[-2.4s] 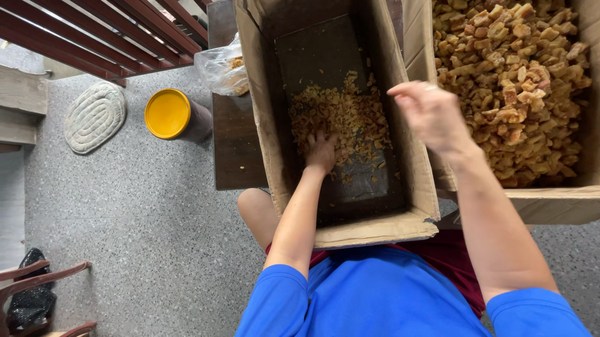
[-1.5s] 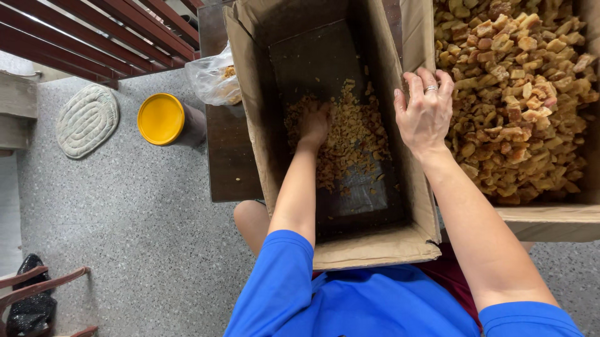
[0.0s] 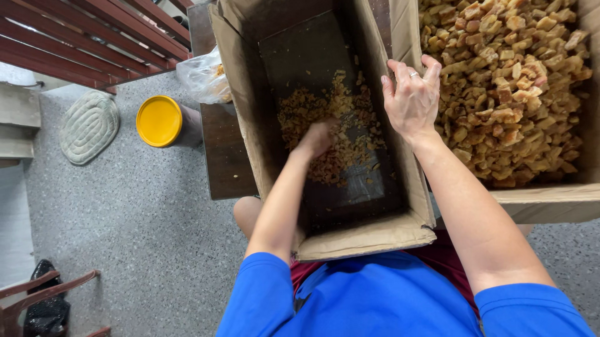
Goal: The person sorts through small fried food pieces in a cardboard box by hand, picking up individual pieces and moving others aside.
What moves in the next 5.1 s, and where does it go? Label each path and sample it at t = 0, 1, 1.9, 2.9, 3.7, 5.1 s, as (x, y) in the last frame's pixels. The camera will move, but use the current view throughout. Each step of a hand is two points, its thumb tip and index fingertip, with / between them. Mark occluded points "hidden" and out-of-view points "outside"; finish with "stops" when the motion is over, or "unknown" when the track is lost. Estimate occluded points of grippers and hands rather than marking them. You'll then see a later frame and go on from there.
pile of small fried crumbs: (330, 129) (327, 130) (328, 132) (324, 131) (319, 131) (314, 134)
left hand: (335, 139)/(342, 123) (344, 121)/(350, 121) (336, 81)/(331, 64) (369, 100)/(362, 89) (358, 153)/(351, 138) (360, 109)/(356, 104)

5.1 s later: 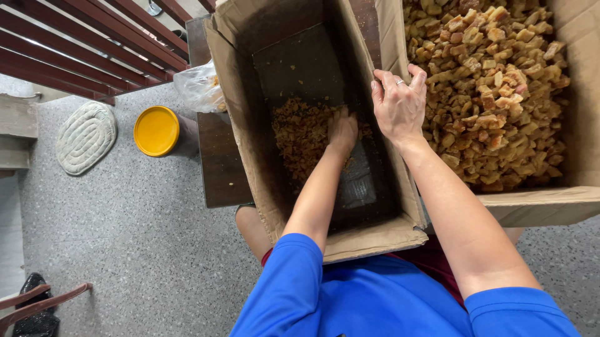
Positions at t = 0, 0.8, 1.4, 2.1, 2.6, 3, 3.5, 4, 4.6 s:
pile of small fried crumbs: (311, 137) (323, 134) (323, 136) (327, 138) (320, 133) (329, 135) (327, 139) stops
left hand: (356, 114)/(352, 109) (327, 104)/(326, 93) (334, 145)/(337, 119) (349, 98)/(348, 96) (364, 144)/(367, 137) (342, 99)/(336, 83) (314, 136)/(315, 126) (329, 131)/(334, 133) (333, 120)/(338, 108)
right hand: (374, 83)/(378, 73) (378, 80)/(383, 70) (376, 80)/(381, 71) (376, 78)/(381, 69) (378, 79)/(382, 70) (377, 81)/(382, 72) (385, 76)/(386, 62) (370, 121)/(368, 110) (360, 116)/(357, 113)

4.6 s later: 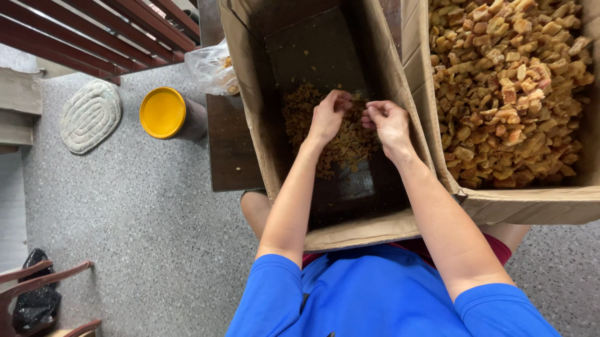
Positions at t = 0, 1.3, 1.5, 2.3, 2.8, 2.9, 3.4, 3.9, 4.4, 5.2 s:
left hand: (342, 110)/(348, 99) (317, 133)/(322, 133) (330, 120)/(331, 117) (310, 110)/(311, 99) (333, 114)/(337, 108) (332, 114)/(339, 109) (322, 124)/(328, 111) (359, 104)/(363, 96) (361, 119)/(361, 112) (361, 144)/(336, 127)
right hand: (370, 107)/(367, 104) (467, 81)/(469, 71) (371, 123)/(367, 111) (491, 87)/(501, 75) (366, 122)/(363, 114) (369, 123)/(366, 114) (381, 122)/(381, 111) (379, 137)/(382, 121) (372, 122)/(367, 116) (429, 104)/(432, 94)

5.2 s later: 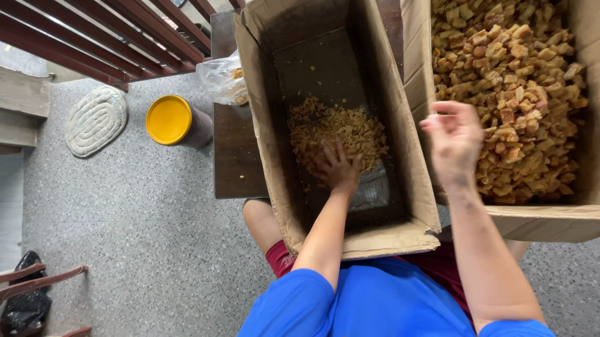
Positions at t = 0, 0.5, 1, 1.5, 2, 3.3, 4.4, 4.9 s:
left hand: (363, 153)/(339, 136) (321, 157)/(328, 143) (333, 135)/(345, 121) (322, 132)/(329, 122) (336, 128)/(342, 123) (362, 105)/(359, 121) (349, 103)/(351, 106) (363, 110)/(366, 106)
right hand: (432, 117)/(435, 107) (375, 125)/(374, 118) (380, 131)/(379, 118) (379, 129)/(379, 116) (381, 127)/(380, 117) (372, 119)/(363, 117) (401, 95)/(400, 91) (406, 92)/(403, 90)

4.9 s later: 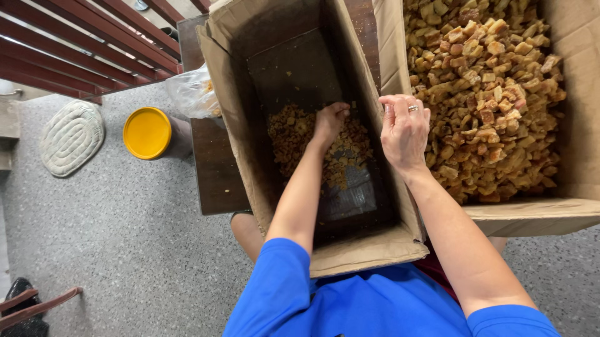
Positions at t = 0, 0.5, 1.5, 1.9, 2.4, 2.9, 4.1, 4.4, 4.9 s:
pile of small fried crumbs: (319, 143) (319, 143) (317, 139) (324, 145) (326, 147) (323, 156) (305, 161) (305, 161) (320, 150)
small golden fried piece: (345, 111) (336, 141) hidden hidden hidden hidden hidden hidden hidden
small bunch of fried bits: hidden hidden hidden hidden hidden hidden (314, 138) (302, 125) (280, 118)
left hand: (347, 113)/(349, 109) (331, 139)/(340, 135) (354, 140)/(358, 130) (315, 130)/(314, 122) (267, 112)/(260, 101) (285, 126)/(282, 117) (308, 142)/(311, 134) (301, 129)/(302, 119) (275, 122)/(278, 109)
right hand: (386, 103)/(383, 101) (342, 150)/(338, 133) (415, 120)/(417, 106) (417, 123)/(417, 111) (326, 169)/(314, 155) (347, 136)/(333, 129) (321, 133)/(318, 132) (318, 116)/(315, 115) (326, 137)/(317, 122)

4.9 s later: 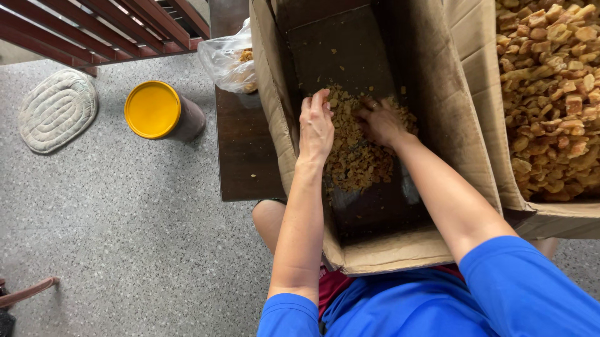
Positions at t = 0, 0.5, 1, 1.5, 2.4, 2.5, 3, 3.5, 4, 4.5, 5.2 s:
small bunch of fried bits: (328, 101) (329, 102) (326, 109) (328, 111) hidden hidden hidden hidden hidden (330, 117) hidden
left hand: (324, 105)/(327, 91) (324, 105)/(328, 93) (320, 113)/(328, 100) (322, 113)/(331, 102) (315, 91)/(322, 110) (322, 95)/(323, 113) (329, 97)/(323, 112) (339, 107)/(340, 121) (329, 95)/(332, 109) stops
right hand: (361, 128)/(353, 112) (398, 102)/(396, 99) (369, 150)/(359, 142) (388, 151)/(378, 145) (343, 167)/(336, 162) (345, 175)/(328, 167) (370, 145)/(370, 140) (356, 134)/(355, 134) (340, 153)/(334, 147) (365, 138)/(358, 135) (358, 161)/(347, 159)

